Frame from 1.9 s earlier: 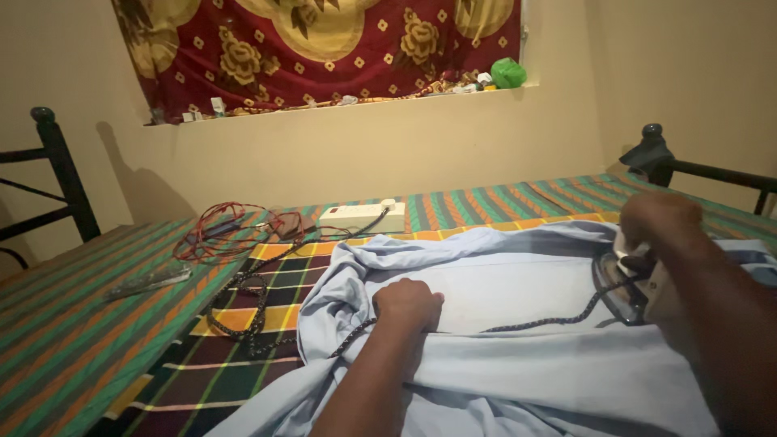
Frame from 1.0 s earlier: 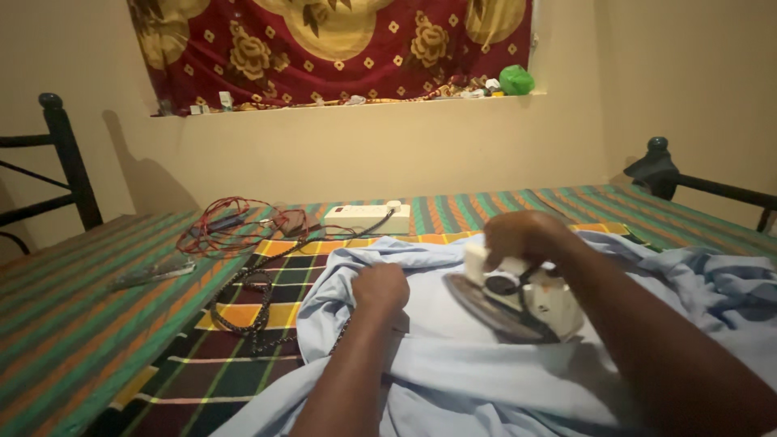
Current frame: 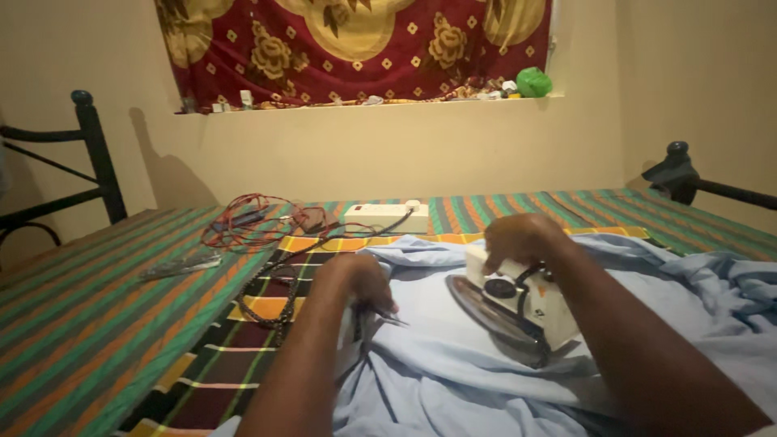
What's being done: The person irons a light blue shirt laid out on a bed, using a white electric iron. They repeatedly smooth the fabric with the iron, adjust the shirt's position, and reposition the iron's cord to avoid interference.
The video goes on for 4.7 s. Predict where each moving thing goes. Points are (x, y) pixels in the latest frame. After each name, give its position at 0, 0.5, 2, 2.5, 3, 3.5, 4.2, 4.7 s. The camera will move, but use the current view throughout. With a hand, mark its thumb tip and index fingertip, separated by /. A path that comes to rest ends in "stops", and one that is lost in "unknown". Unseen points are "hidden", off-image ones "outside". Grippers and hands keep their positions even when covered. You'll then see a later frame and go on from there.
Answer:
white electric iron: (516, 306) (481, 307) (513, 282) (555, 296) (565, 299) (581, 295) (507, 303) (656, 292)
black braided iron cord: (273, 306) (250, 304) (369, 226) (285, 301) (289, 299) (286, 298) (290, 297) (294, 297)
left hand: (392, 308)/(377, 303) (342, 292)/(330, 288) (335, 202)/(329, 196) (389, 237)/(389, 236) (394, 258)/(393, 248) (393, 259)/(391, 254) (396, 262)/(393, 265) (414, 269)/(413, 260)
right hand: (487, 273)/(496, 259) (458, 280)/(466, 270) (499, 252)/(503, 241) (543, 270)/(551, 263) (559, 274)/(553, 263) (569, 264)/(579, 260) (488, 275)/(485, 259) (638, 256)/(646, 259)

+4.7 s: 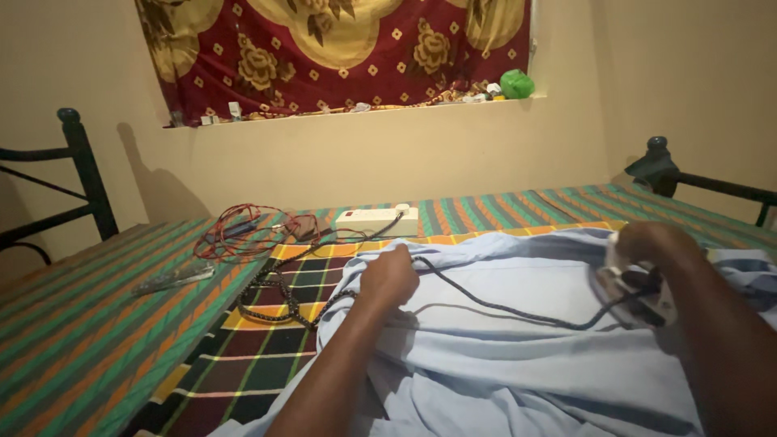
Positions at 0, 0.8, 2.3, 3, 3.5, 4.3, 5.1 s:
white electric iron: (639, 286) (455, 304) (317, 213) (306, 237) (302, 248) stops
light blue shirt: (510, 340) (510, 340) (510, 340) (510, 340) (510, 340) (539, 322) (534, 323)
black braided iron cord: (285, 306) (267, 293) (165, 327) (179, 323) stops
left hand: (403, 273)/(401, 265) (320, 214)/(310, 204) (229, 220)/(222, 222) (222, 210)/(216, 209) (366, 201)/(361, 210) (386, 309)/(379, 294) (383, 245)/(375, 241)
right hand: (621, 252)/(629, 254) (435, 276)/(444, 275) (314, 218)/(336, 203) (299, 264)/(308, 249) (435, 271)/(433, 274) (645, 279)/(652, 284) (636, 232)/(637, 234)

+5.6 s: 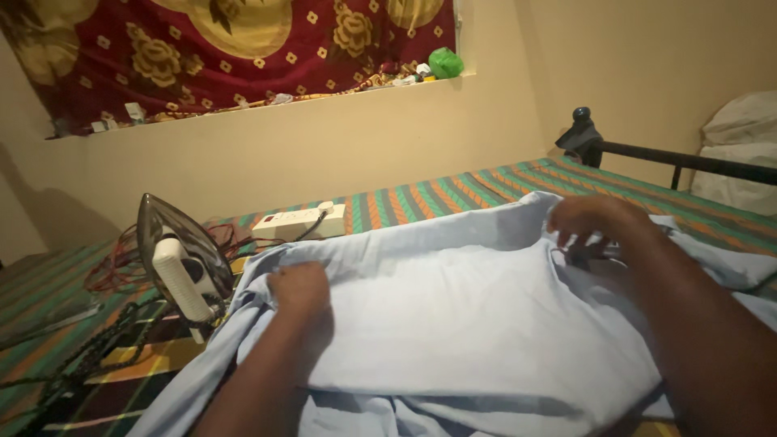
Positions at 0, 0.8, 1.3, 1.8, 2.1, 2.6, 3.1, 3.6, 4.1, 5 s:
light blue shirt: (449, 316) (462, 320) (447, 323) (445, 325) (439, 342) (427, 346) (426, 348) (410, 340) (420, 351) (431, 371)
left hand: (310, 315)/(306, 292) (325, 293)/(325, 282) (314, 289)/(316, 255) (308, 288)/(313, 274) (261, 300)/(269, 289) (257, 316)/(252, 316) (240, 300)/(243, 298) (233, 288)/(236, 288) (245, 353)/(228, 347) (226, 365)/(222, 356)
right hand: (564, 237)/(566, 240) (615, 268)/(604, 261) (564, 256)/(548, 256) (539, 256)/(523, 216) (533, 271)/(520, 232) (554, 265)/(544, 257) (363, 318)/(348, 309) (277, 345)/(270, 336) (292, 350)/(270, 335) (302, 350)/(284, 343)

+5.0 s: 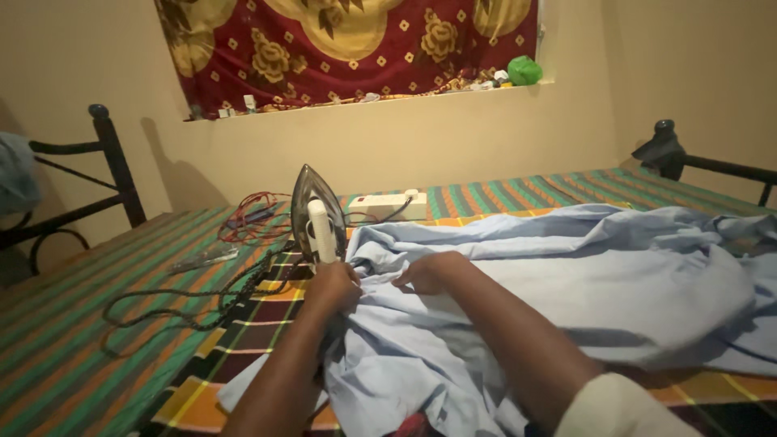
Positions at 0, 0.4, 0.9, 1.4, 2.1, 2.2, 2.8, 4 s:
light blue shirt: (534, 297) (528, 295) (518, 290) (509, 301) (495, 290) (490, 288) (504, 286) (512, 303)
left hand: (357, 291)/(353, 284) (349, 290)/(348, 287) (353, 282)/(352, 272) (381, 298)/(384, 293) (693, 317)/(661, 299) (678, 322)/(660, 301) (725, 353)/(711, 328) (568, 283)/(547, 276)
right hand: (410, 290)/(392, 285) (418, 293)/(393, 277) (387, 286)/(392, 287) (462, 266)/(446, 268) (702, 263)/(706, 265) (700, 264)/(697, 266) (751, 262)/(751, 254) (762, 259)/(768, 258)

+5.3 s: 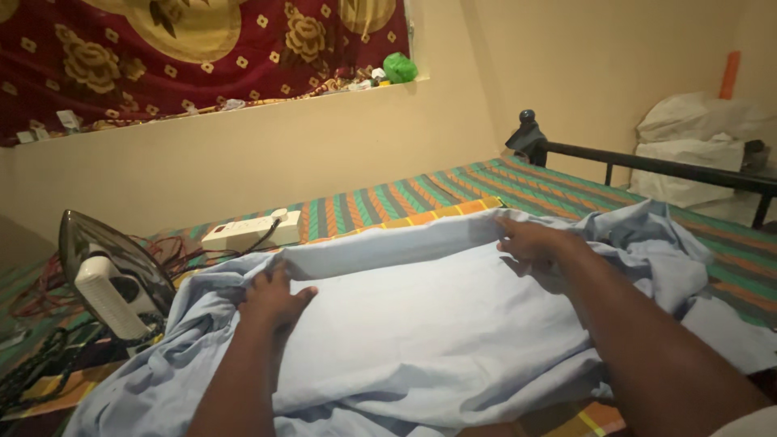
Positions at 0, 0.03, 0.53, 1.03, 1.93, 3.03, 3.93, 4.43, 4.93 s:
light blue shirt: (407, 322) (407, 321) (428, 330) (385, 322) (387, 330) (383, 328) (387, 324) (401, 322) (408, 321)
left hand: (316, 290)/(281, 261) (313, 290)/(278, 263) (419, 294)/(420, 288) (468, 307)/(467, 305) (551, 361)/(553, 327) (550, 362)/(549, 322) (566, 327)/(536, 295) (547, 272)/(517, 244) (524, 257)/(510, 247)
right hand: (504, 244)/(498, 226) (507, 245)/(503, 223) (534, 243)/(532, 246) (596, 270)/(591, 264) (573, 250)/(568, 240) (542, 247)/(534, 244) (564, 266)/(577, 268) (577, 261)/(558, 257) (588, 270)/(583, 258)

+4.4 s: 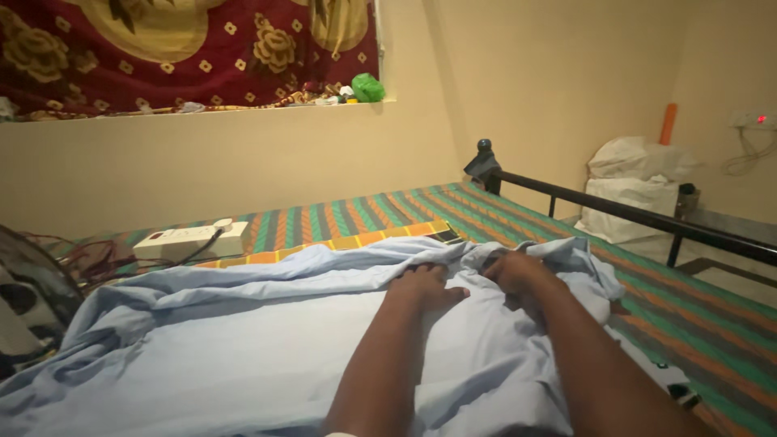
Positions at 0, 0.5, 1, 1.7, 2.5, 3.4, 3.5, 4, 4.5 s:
light blue shirt: (328, 340) (332, 339) (335, 337) (335, 344) (318, 347) (342, 349) stops
left hand: (467, 295)/(444, 266) (449, 278)/(440, 269) (475, 283)/(472, 270) (455, 283)/(441, 268) (396, 288)/(378, 273) (288, 303)/(275, 287) (281, 303)/(268, 287) (274, 304)/(263, 293) (277, 307)/(271, 287)
right hand: (501, 284)/(485, 280) (506, 294)/(503, 283) (504, 283)/(506, 279) (489, 293)/(487, 292) (477, 293)/(474, 297) (464, 295)/(479, 276) (469, 293)/(477, 278) (493, 292)/(485, 287) (416, 287)/(406, 289)

